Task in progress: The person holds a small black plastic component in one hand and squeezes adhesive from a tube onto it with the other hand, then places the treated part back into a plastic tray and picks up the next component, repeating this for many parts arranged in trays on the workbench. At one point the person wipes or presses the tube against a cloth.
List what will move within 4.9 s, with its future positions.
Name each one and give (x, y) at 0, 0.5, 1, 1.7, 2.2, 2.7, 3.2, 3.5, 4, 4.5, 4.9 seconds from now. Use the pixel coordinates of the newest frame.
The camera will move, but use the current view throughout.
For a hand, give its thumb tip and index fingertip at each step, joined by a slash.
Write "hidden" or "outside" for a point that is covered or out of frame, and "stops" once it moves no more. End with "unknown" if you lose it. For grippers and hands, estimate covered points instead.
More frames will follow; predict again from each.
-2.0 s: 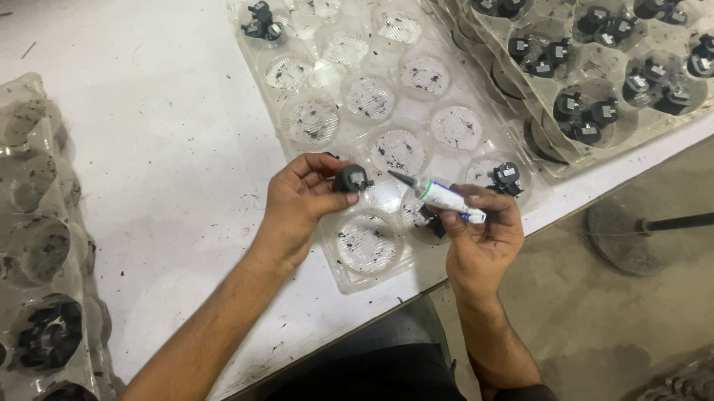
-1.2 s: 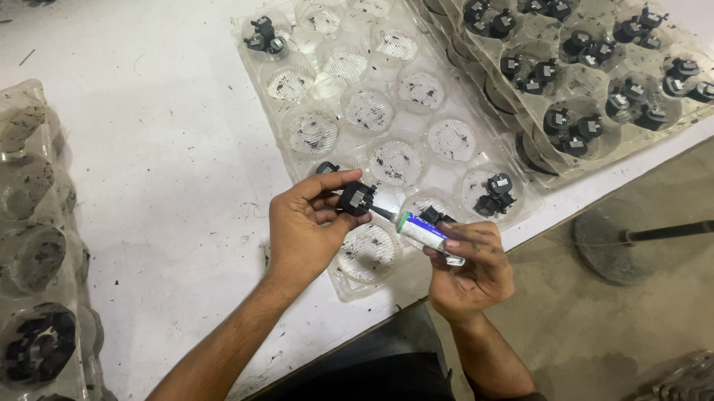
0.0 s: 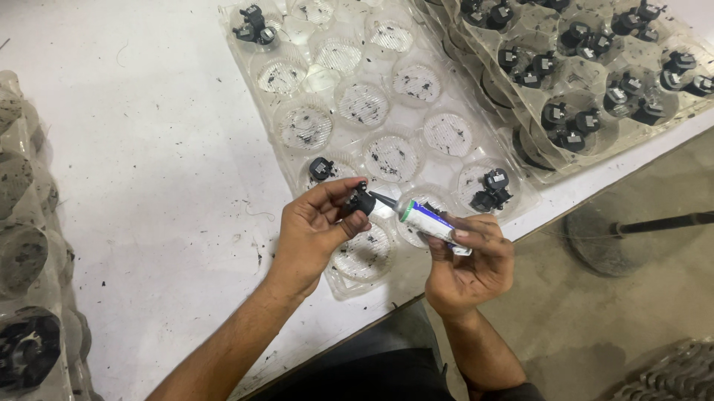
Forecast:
white and blue adhesive tube: (430, 223) (426, 224) (418, 219) (472, 215) (490, 217) (451, 240) (457, 253) (453, 256) (455, 259) (461, 246) (452, 246)
small black plastic component: (359, 202) (365, 205) (358, 205) (345, 186) stops
small black plastic component: hidden hidden hidden (427, 215) (407, 210) (383, 205) (392, 208) (392, 209) (385, 207) (397, 214) (394, 215)
left hand: (364, 217)/(361, 183) (364, 219)/(368, 192) (357, 215)/(361, 190) (347, 198)/(342, 177) (416, 215)/(435, 201) (390, 227)/(384, 185) (396, 228)/(397, 187) (398, 230)/(399, 188) (391, 226)/(391, 186) (397, 228)/(402, 198) (393, 229)/(400, 203)
right hand: (428, 233)/(458, 236) (425, 234)/(453, 241) (424, 231)/(448, 231) (477, 228)/(510, 230) (498, 231)/(526, 231) (449, 252)/(486, 255) (456, 263)/(493, 271) (449, 262)/(486, 276) (451, 261)/(482, 279) (455, 252)/(495, 263) (445, 251)/(483, 265)

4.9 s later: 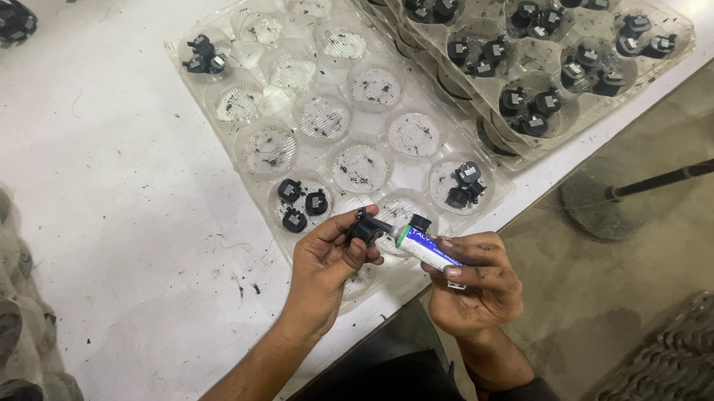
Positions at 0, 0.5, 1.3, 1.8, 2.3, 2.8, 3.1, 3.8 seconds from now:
white and blue adhesive tube: (426, 250) (439, 235) (491, 231) (496, 237) (435, 249) (434, 251) (422, 252) (427, 255)
small black plastic component: (365, 227) (360, 220) (392, 215) stops
small black plastic component: (411, 238) (411, 238) (411, 238) (402, 237) (358, 218) (355, 209) stops
left hand: (365, 241)/(372, 212) (364, 232)/(360, 200) (378, 226)/(383, 208) (407, 250)/(395, 214) (377, 232)/(360, 196) (363, 224)/(355, 189) (367, 227)/(359, 192) (368, 227)/(359, 192)
right hand: (421, 255)/(458, 266) (443, 246)/(478, 249) (495, 245)/(534, 248) (500, 249)/(538, 252) (436, 259)/(475, 262) (433, 255)/(466, 267) (425, 255)/(449, 272) (428, 255)/(450, 273)

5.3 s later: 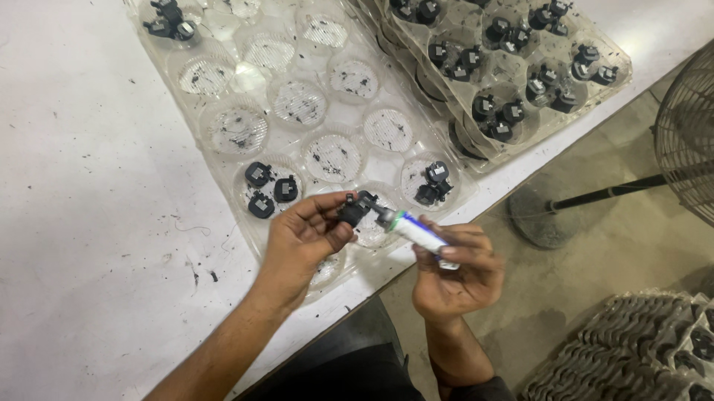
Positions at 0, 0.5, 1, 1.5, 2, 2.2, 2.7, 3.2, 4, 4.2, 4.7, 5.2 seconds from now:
white and blue adhesive tube: (417, 233) (473, 225) (372, 213) (177, 150) (176, 133) (175, 143) (221, 175) (242, 189) (250, 202) (261, 195) (340, 201) (443, 267)
small black plastic component: (353, 212) (360, 231) stops
clear plastic tray with a few small components: (307, 127) (307, 127) (307, 127) (307, 127) (316, 133) (321, 134) (322, 150) (331, 152) (351, 163) (353, 149) (337, 122) (337, 122)
stack of plastic trays full of small components: (499, 57) (499, 57) (499, 57) (509, 49) (501, 40) (501, 45) (507, 52) (504, 47) (509, 66) stops
left hand: (351, 228)/(352, 199) (374, 245)/(350, 224) (387, 238)/(377, 203) (196, 146)/(200, 139) (196, 130)/(193, 124) (193, 139)/(193, 134) (234, 168)/(230, 162) (254, 177)/(252, 173) (262, 190)/(261, 190) (273, 185)/(274, 182) (350, 211)/(347, 189) (402, 230)/(403, 204)
right hand: (419, 244)/(450, 252) (474, 234)/(510, 245) (393, 222)/(408, 210) (369, 37)/(361, 9) (389, 61)/(392, 32) (404, 63)/(404, 42) (424, 79)/(424, 64) (434, 93)/(432, 77) (458, 169)/(467, 168) (452, 146)/(462, 144) (366, 244)/(373, 211) (458, 285)/(453, 267)

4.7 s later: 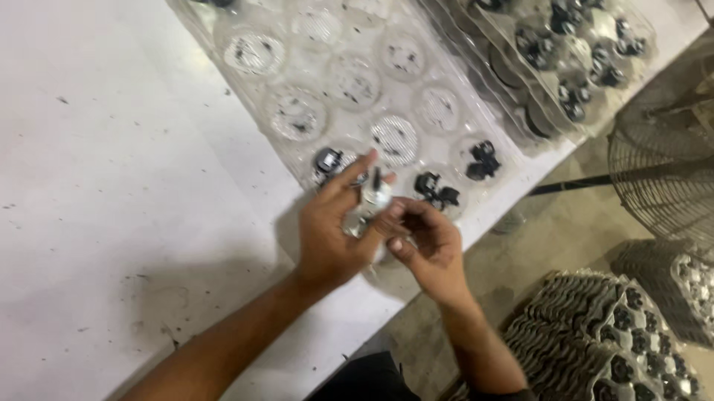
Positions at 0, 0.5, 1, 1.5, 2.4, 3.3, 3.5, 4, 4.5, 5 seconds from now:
white and blue adhesive tube: (376, 195) (464, 256) (459, 264) (443, 265) (466, 219) (453, 247) (453, 251) (451, 252) (452, 248) (454, 253)
small black plastic component: (447, 197) (447, 197) hidden hidden (398, 172) (403, 208) (402, 205) (398, 207) (400, 213) (404, 223)
left hand: (391, 207)/(383, 180) (444, 227)/(444, 198) (424, 164)/(426, 156) (416, 169)/(421, 154) (393, 187)/(377, 143) (396, 218)/(405, 182) (396, 219)/(403, 183) (395, 221)/(399, 185) (400, 228)/(398, 190) (403, 234)/(405, 207)
right hand: (395, 239)/(400, 201) (480, 275)/(474, 256) (476, 282)/(473, 268) (463, 282)/(463, 270) (465, 234)/(488, 231) (458, 253)/(477, 269) (453, 254)/(475, 273) (454, 257)/(471, 277) (453, 255)/(472, 272) (451, 256)/(475, 278)

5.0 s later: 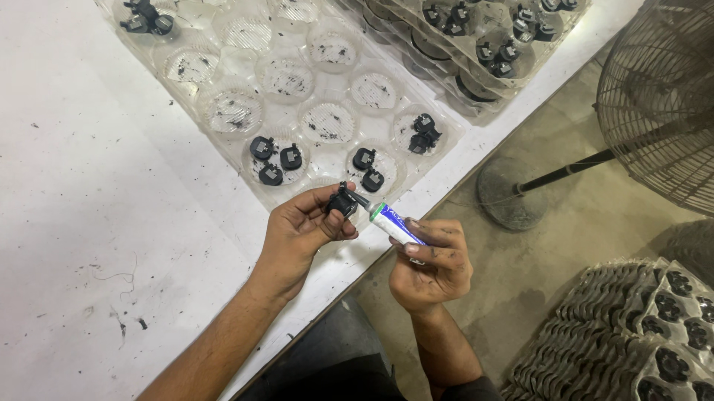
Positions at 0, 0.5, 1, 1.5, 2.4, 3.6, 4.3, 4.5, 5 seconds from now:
white and blue adhesive tube: (394, 226) (391, 228) (486, 218) (492, 227) (450, 249) (378, 244) (275, 215) (277, 211) (281, 238)
small black plastic component: (341, 203) (336, 205) (377, 156) (384, 167) stops
plastic tray of round black stators: hidden hidden hidden hidden hidden outside (45, 265) (55, 262) (38, 285)
left hand: (343, 214)/(349, 190) (330, 210)/(348, 192) (378, 172)/(372, 147) (388, 179)/(375, 148) (391, 147)/(391, 132) (270, 317)/(263, 288) (233, 350)/(231, 327) (235, 346)/(231, 327) (217, 390)/(208, 373)
right hand: (396, 231)/(415, 247) (398, 235)/(410, 245) (488, 231)/(517, 241) (493, 240)/(519, 247) (456, 261)/(476, 261) (387, 252)/(405, 246) (292, 219)/(303, 204) (290, 218)/(302, 205) (296, 246)/(308, 234)

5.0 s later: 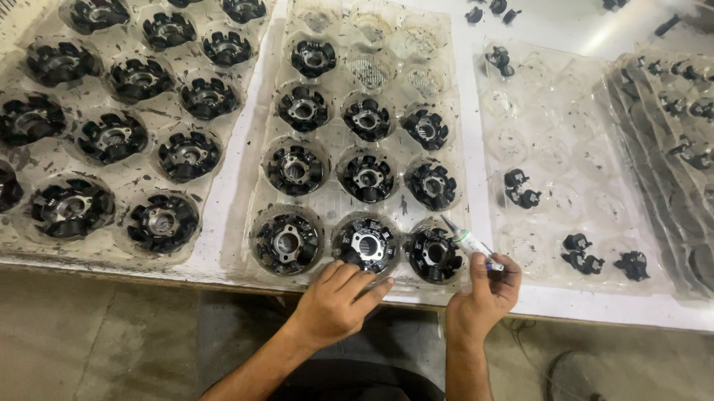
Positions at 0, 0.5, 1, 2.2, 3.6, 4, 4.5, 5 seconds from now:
white and blue adhesive tube: (474, 246) (483, 277) (506, 255) (501, 258) (397, 201) (397, 222) (396, 225) (398, 230)
round black stator with metal hub: (295, 170) (295, 170) (295, 170) (295, 170) (330, 150) (342, 167) (345, 168) (338, 170)
left hand: (376, 296)/(387, 279) (264, 230)/(266, 216) (286, 174)/(288, 158) (135, 201)/(130, 179) (304, 130)/(335, 111) (324, 150)/(353, 130) (330, 150)/(359, 133) (310, 147)/(342, 127)
right hand: (482, 260)/(497, 260) (490, 288)/(511, 290) (512, 269)/(531, 273) (509, 267)/(527, 266) (400, 213)/(422, 218) (405, 236)/(415, 244) (404, 237)/(414, 249) (413, 242)/(415, 251)

